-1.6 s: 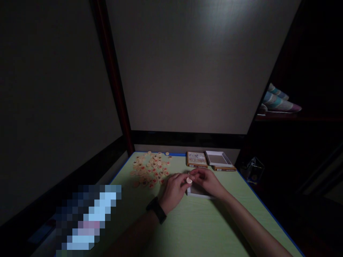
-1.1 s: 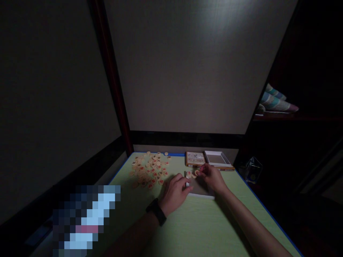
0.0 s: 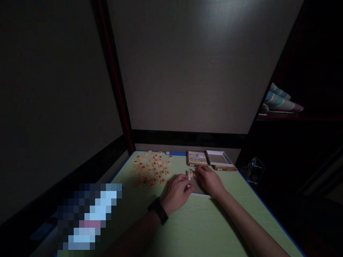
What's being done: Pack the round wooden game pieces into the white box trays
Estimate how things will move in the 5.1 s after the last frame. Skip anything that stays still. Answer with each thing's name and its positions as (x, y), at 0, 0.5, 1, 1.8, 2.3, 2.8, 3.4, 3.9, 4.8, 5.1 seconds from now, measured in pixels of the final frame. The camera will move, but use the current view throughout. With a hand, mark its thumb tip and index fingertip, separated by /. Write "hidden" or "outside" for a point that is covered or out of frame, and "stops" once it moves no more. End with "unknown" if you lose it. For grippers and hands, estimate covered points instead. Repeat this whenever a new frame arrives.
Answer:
round wooden game piece: hidden hidden hidden (163, 169) (162, 165) (171, 168) (185, 181) stops
round wooden game piece: hidden hidden hidden hidden hidden (183, 157) (194, 177) hidden hidden hidden
left hand: (191, 189)/(193, 188) (191, 188)/(193, 187) (159, 172)/(164, 172) (163, 172)/(164, 170) (161, 168)/(164, 165) (174, 172)/(172, 166) (187, 185)/(187, 181) stops
right hand: (198, 175)/(196, 176) (199, 176)/(196, 175) (198, 175)/(196, 167) (197, 170)/(193, 165) (171, 164)/(167, 164) (188, 163)/(181, 160) (196, 183)/(192, 182) (193, 181)/(191, 181) stops

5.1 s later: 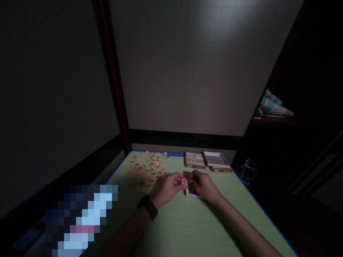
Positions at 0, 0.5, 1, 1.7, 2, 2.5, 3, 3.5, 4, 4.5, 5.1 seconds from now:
round wooden game piece: (183, 182) (189, 175) (191, 179) stops
left hand: (186, 187)/(186, 183) (186, 184)/(187, 175) (187, 189)/(188, 182) (187, 189)/(189, 185) (187, 189)/(189, 185) (188, 189)/(189, 184) (187, 187)/(189, 185) (164, 168)/(169, 165) (150, 168)/(152, 171) (147, 167)/(149, 169) (147, 166)/(149, 163)
right hand: (190, 181)/(190, 181) (188, 174)/(193, 175) (191, 177)/(192, 179) (193, 183)/(190, 180) (193, 183)/(189, 180) (193, 183)/(189, 180) (192, 181)/(190, 180) (194, 182)/(190, 180) (197, 178)/(195, 177) stops

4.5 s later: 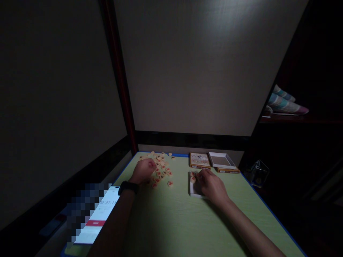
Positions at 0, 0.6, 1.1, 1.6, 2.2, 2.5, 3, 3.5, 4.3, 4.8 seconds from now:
round wooden game piece: hidden (152, 165) hidden hidden hidden hidden hidden (182, 176) (184, 181) (185, 183)
round wooden game piece: hidden hidden hidden hidden hidden (155, 154) (176, 166) (204, 174) (199, 179) (198, 178)
left hand: (153, 167)/(155, 169) (152, 166)/(155, 163) (155, 166)/(159, 162) (152, 163)/(153, 164) (152, 164)/(154, 164) (151, 162)/(154, 163) (176, 163)/(177, 168) (183, 171)/(184, 174) (187, 178)/(188, 179) (188, 179)/(189, 181)
right hand: (201, 177)/(199, 180) (200, 178)/(197, 178) (169, 168)/(168, 169) (166, 164)/(164, 160) (157, 162)/(158, 159) (157, 162)/(157, 154) (176, 168)/(176, 165) (203, 175)/(202, 173) (201, 185)/(201, 182) (199, 185)/(200, 182)

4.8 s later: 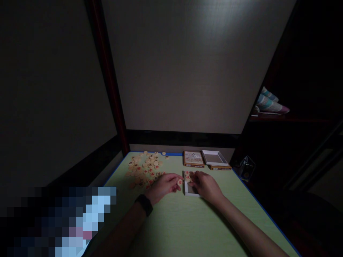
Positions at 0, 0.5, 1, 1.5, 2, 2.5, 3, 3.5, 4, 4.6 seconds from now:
round wooden game piece: (180, 182) (180, 184) (180, 183) (180, 182) (183, 182) (192, 178) (192, 179) hidden hidden hidden
left hand: (182, 178)/(183, 180) (183, 180)/(184, 181) (183, 179)/(184, 181) (183, 178)/(183, 180) (184, 178)/(185, 178) (185, 182)/(185, 181) (184, 182)/(184, 182) (162, 160)/(162, 158) (144, 170)/(146, 169) (146, 171)/(145, 171)
right hand: (193, 183)/(194, 180) (197, 182)/(195, 180) (197, 180)/(195, 180) (197, 182)/(194, 181) (183, 185)/(181, 180) (195, 180)/(194, 179) (196, 181)/(194, 178) (196, 179)/(195, 175) (195, 178)/(193, 178) (195, 178)/(192, 178)

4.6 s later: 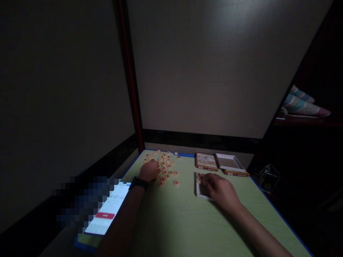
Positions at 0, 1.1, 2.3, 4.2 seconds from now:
round wooden game piece: hidden (147, 149) (206, 180) hidden
left hand: (159, 169)/(158, 169) (150, 148)/(147, 148) (195, 183)/(197, 183) (149, 172)/(153, 170)
right hand: (208, 181)/(204, 181) (207, 180)/(203, 180) (207, 182)/(205, 180) (165, 171)/(159, 174)

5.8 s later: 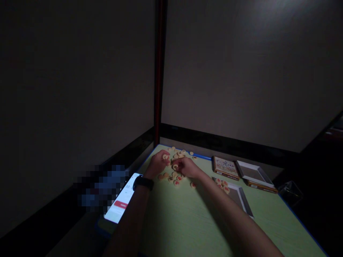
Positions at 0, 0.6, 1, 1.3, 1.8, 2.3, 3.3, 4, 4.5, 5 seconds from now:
round wooden game piece: (165, 157) (166, 159) (167, 161) (175, 161) hidden hidden hidden hidden hidden hidden
round wooden game piece: hidden hidden hidden hidden hidden hidden (174, 174) (185, 169) (223, 190) (224, 192)
left hand: (166, 161)/(168, 156) (166, 162)/(170, 159) (170, 162)/(171, 164) (166, 163)/(170, 161) (167, 169)/(171, 169) (167, 169)/(171, 170) (164, 177)/(167, 173) (166, 169)/(171, 170) (167, 167)/(172, 168) (167, 165)/(171, 166)
right hand: (180, 170)/(173, 169) (175, 171)/(173, 170) (173, 165)/(167, 161) (178, 164)/(171, 161) (178, 169)/(171, 169) (179, 171)/(172, 172) (179, 176)/(171, 176) (189, 170)/(182, 171) (222, 193)/(218, 189) (225, 193)/(217, 189)

